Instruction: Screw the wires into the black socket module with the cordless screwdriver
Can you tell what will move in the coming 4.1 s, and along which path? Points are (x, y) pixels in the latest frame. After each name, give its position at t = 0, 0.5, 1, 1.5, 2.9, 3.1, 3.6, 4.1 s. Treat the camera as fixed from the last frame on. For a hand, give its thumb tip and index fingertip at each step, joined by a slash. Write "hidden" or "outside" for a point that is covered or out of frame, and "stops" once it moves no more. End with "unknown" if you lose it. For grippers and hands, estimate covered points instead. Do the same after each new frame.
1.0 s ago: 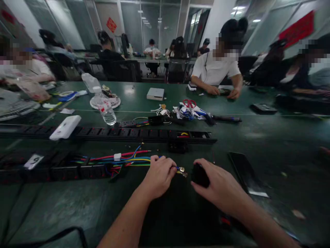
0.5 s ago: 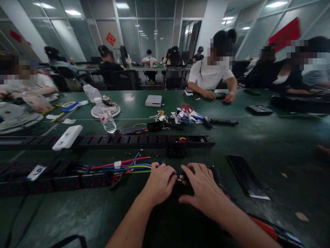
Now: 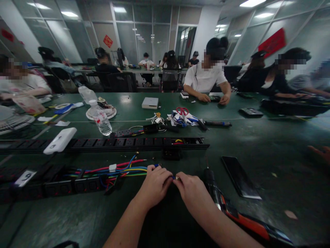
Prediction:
left hand: (171, 178)/(173, 179) (172, 177)/(174, 179) (169, 175)/(169, 176) (169, 173)/(168, 176) (168, 176)/(169, 175) (167, 177)/(169, 175) (166, 178)/(167, 176) (158, 191)/(167, 188)
right hand: (176, 178)/(176, 182) (186, 185)/(176, 180) (170, 197)/(161, 194) (182, 190)/(184, 169) (186, 190)/(178, 174) (184, 193)/(177, 174) (185, 193)/(177, 173) (240, 221)/(233, 192)

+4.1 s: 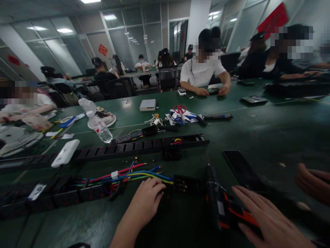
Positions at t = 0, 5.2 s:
black and orange cordless screwdriver: (228, 207) (242, 204)
left hand: (159, 193)/(167, 189) (171, 178)/(172, 180)
right hand: (244, 217)/(234, 188) (242, 200)/(218, 192)

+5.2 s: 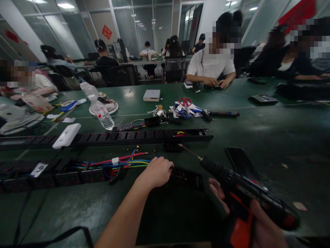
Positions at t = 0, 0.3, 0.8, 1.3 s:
black and orange cordless screwdriver: (245, 200) (228, 188) (229, 186) (224, 188)
left hand: (172, 169)/(173, 171) (171, 170)/(178, 169) (170, 168)/(179, 168) (171, 169)/(181, 170)
right hand: (244, 196)/(220, 186) (230, 184)/(211, 176) (228, 183)/(211, 177) (223, 186)/(207, 181)

